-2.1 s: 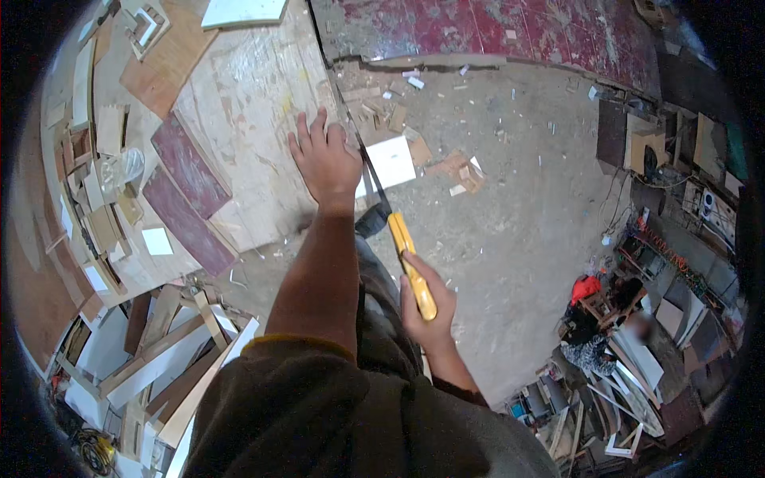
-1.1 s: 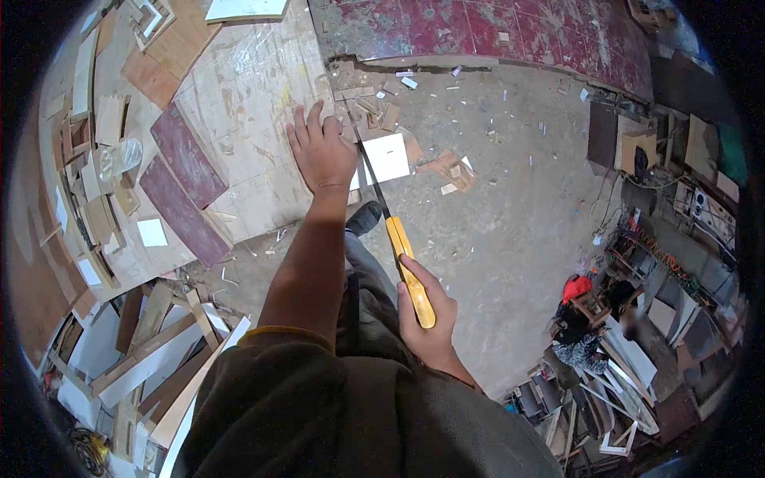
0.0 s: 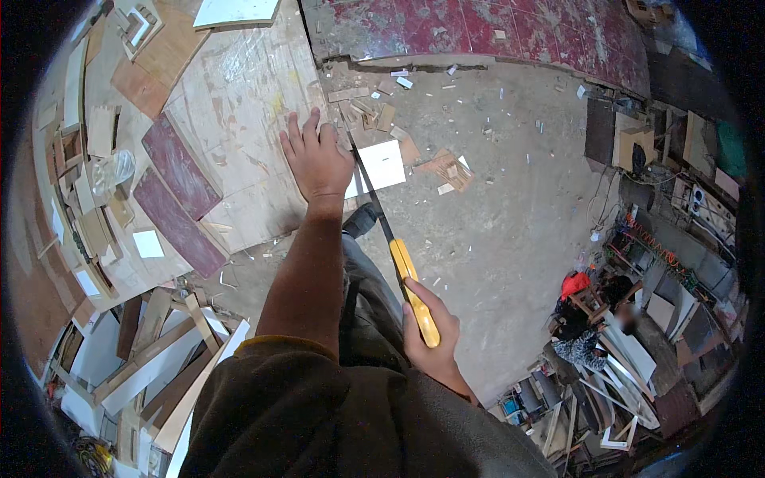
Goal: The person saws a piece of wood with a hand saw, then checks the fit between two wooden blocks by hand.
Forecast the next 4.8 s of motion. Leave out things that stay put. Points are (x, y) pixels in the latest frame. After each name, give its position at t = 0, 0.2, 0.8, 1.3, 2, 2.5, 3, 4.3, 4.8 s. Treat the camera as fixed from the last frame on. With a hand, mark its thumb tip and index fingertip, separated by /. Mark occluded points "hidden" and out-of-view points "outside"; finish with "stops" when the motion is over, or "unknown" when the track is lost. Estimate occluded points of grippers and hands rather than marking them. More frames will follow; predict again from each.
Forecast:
hand saw with yellow handle: (393, 239) (377, 197) (379, 206) (391, 232) (383, 226) (394, 238) (383, 220) (380, 198) (399, 248)
right hand: (400, 294)/(407, 266) (391, 266)/(393, 235) (394, 282)/(396, 250) (406, 300)/(410, 270) (398, 294)/(400, 266) (404, 303)/(412, 276) (390, 288)/(400, 260) (393, 271)/(396, 238) (410, 307)/(415, 279)

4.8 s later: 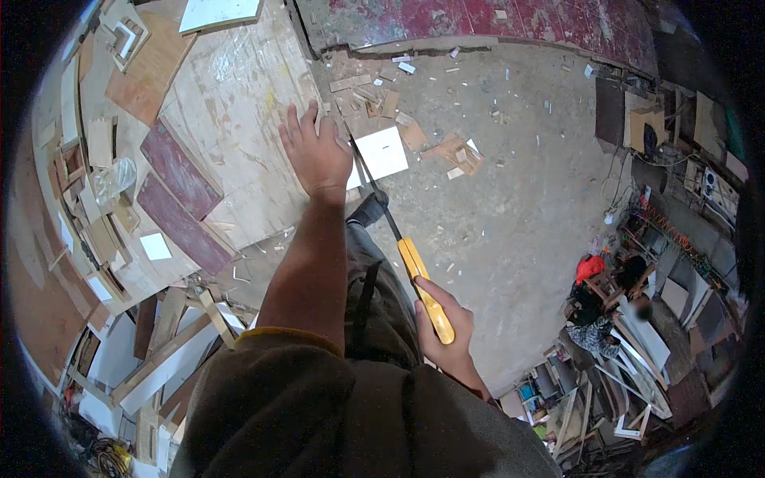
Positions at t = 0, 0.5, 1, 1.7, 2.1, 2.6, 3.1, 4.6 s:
hand saw with yellow handle: (402, 239) (384, 202) (381, 195) (388, 210) (399, 233) (392, 221) (380, 185) (398, 237)
right hand: (414, 300)/(418, 271) (398, 272)/(401, 244) (400, 272)/(397, 242) (401, 270)/(403, 243) (416, 294)/(416, 266) (408, 290)/(407, 268) (401, 256)/(401, 227) (401, 294)/(408, 261)

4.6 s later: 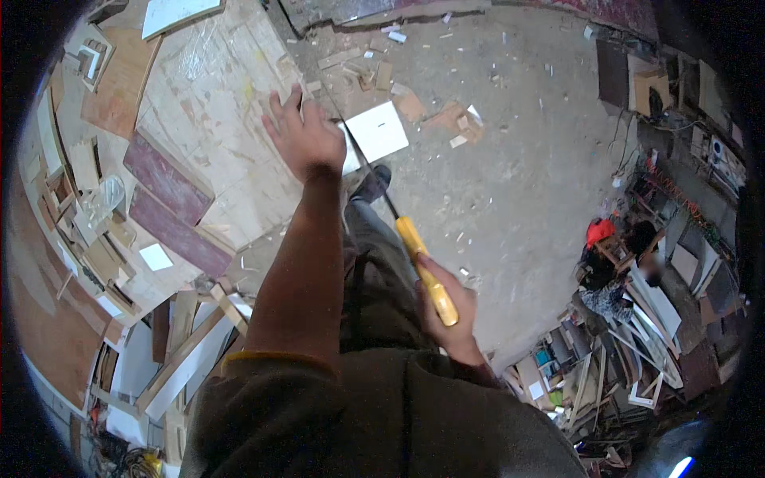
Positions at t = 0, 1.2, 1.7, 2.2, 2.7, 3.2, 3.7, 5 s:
hand saw with yellow handle: (400, 220) (375, 187) (396, 215) (370, 166) (385, 191) (389, 210) (394, 211) (400, 203)
right hand: (410, 280)/(414, 246) (409, 268)/(405, 242) (419, 276)/(415, 247) (403, 245)/(397, 224) (405, 273)/(405, 246) (402, 265)/(402, 240) (414, 286)/(417, 247) (424, 283)/(425, 234)

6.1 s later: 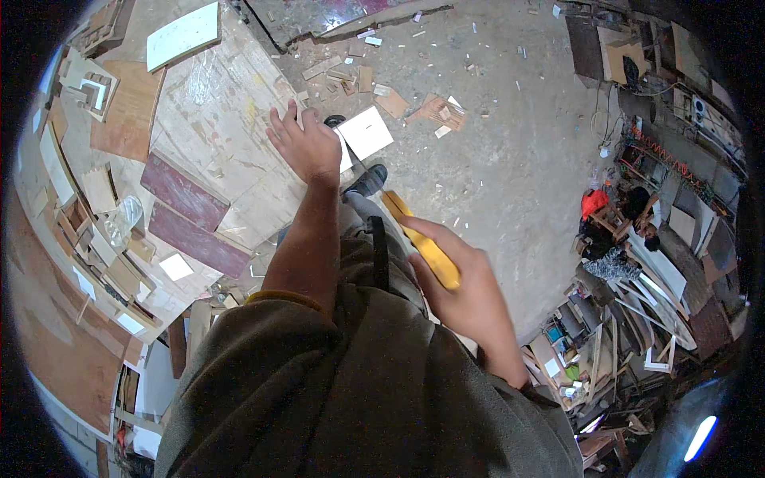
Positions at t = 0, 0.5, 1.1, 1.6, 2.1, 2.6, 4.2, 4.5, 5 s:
hand saw with yellow handle: (388, 196) (414, 199) (396, 202) (390, 185) (396, 201) (412, 232) (479, 190) (462, 137) (462, 130)
white square wooden block: (366, 133) (371, 132) (369, 134) (374, 132) (365, 134) hidden (316, 63) (316, 63) (308, 66)
white-faced wooden board piece: (344, 155) (351, 153) (345, 155) (350, 154) (341, 155) (347, 153) (264, 162) stops
left hand: (317, 123)/(314, 106) (319, 119)/(316, 106) (317, 122)/(315, 109) (325, 121)/(322, 106) (314, 124)/(312, 111) (319, 121)/(318, 112) (374, 116)/(372, 102) (363, 90)/(355, 85) (314, 84)/(296, 67)
right hand: (423, 259)/(418, 221) (444, 263)/(439, 217) (436, 266)/(429, 221) (425, 246)/(417, 205) (432, 259)/(421, 218) (434, 287)/(434, 253) (488, 231)/(492, 208) (482, 174)/(481, 160) (484, 154)/(486, 156)

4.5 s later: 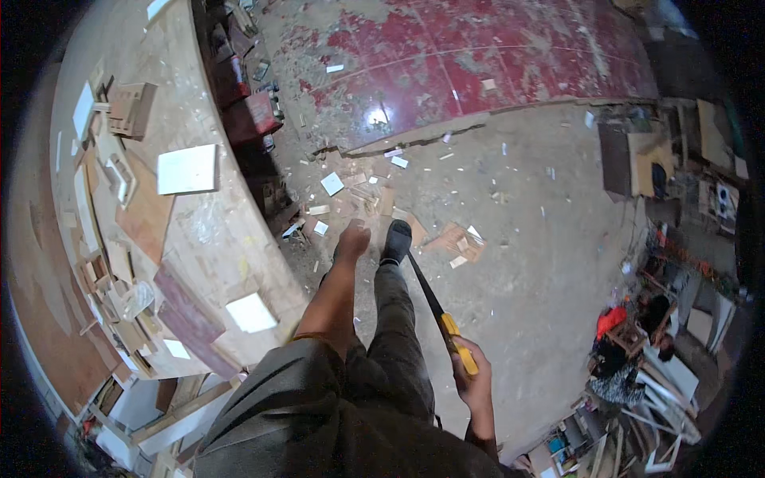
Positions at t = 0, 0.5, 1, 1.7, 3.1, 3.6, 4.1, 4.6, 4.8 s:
hand saw with yellow handle: (440, 313) (452, 266) (451, 284) (456, 308) (188, 461) (162, 387) (158, 309) (155, 298) (150, 326)
white square wooden block: (332, 184) (324, 183) (332, 188) (340, 199) (191, 397) (190, 424) (178, 450) (179, 461) (190, 465)
left hand: (366, 229)/(360, 221) (329, 201)/(314, 181) (330, 192)/(320, 179) (341, 207)/(330, 195) (190, 391)/(192, 374) (189, 421)/(187, 405) (181, 449)/(177, 432) (186, 454)/(179, 448) (198, 459)/(195, 454)
right hand: (451, 354)/(454, 338) (471, 313)/(475, 312) (466, 327)/(472, 327) (479, 348)/(464, 350) (351, 422)/(324, 374) (235, 357)/(211, 352) (239, 297)/(222, 293) (242, 294)/(219, 283) (217, 323)/(191, 313)

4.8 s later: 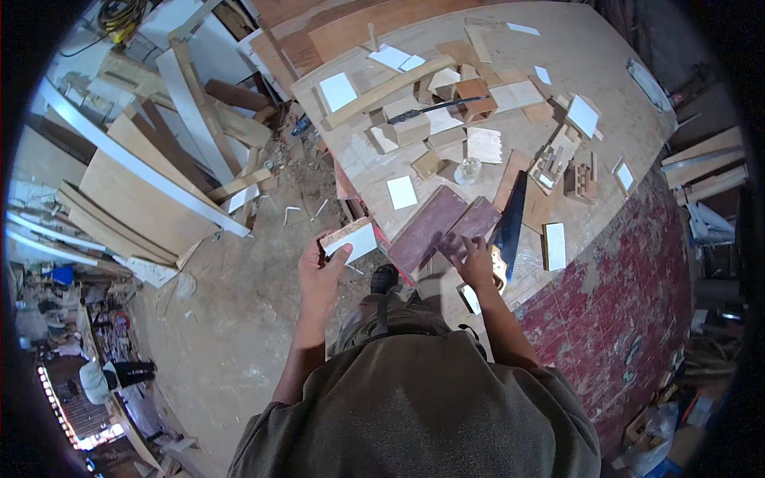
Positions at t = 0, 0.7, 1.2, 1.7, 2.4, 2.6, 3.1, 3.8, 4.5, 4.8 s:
white square wooden block: (349, 241) (302, 285) (270, 288) (282, 246) (324, 242) (318, 243) (269, 242) (257, 242) (235, 209) (251, 207)
long maroon sanding block: (427, 229) (426, 230) (428, 227) (399, 202) (361, 236) (340, 240) (281, 258) (279, 214) (251, 226) (247, 240)
left hand: (346, 246)/(336, 233) (286, 289)/(288, 275) (250, 287)/(263, 270) (269, 244)/(273, 225) (336, 246)/(311, 216) (325, 245)/(306, 219) (271, 239)/(262, 221) (258, 238)/(245, 220) (238, 206)/(232, 190) (256, 206)/(244, 172)
right hand: (455, 259)/(462, 236) (427, 229)/(413, 217) (428, 231)/(420, 218) (450, 185)/(424, 177) (386, 233)/(366, 213) (360, 252)/(351, 214) (293, 290)/(312, 225) (285, 228)/(306, 180) (265, 259)/(284, 202) (262, 273)/(284, 206)

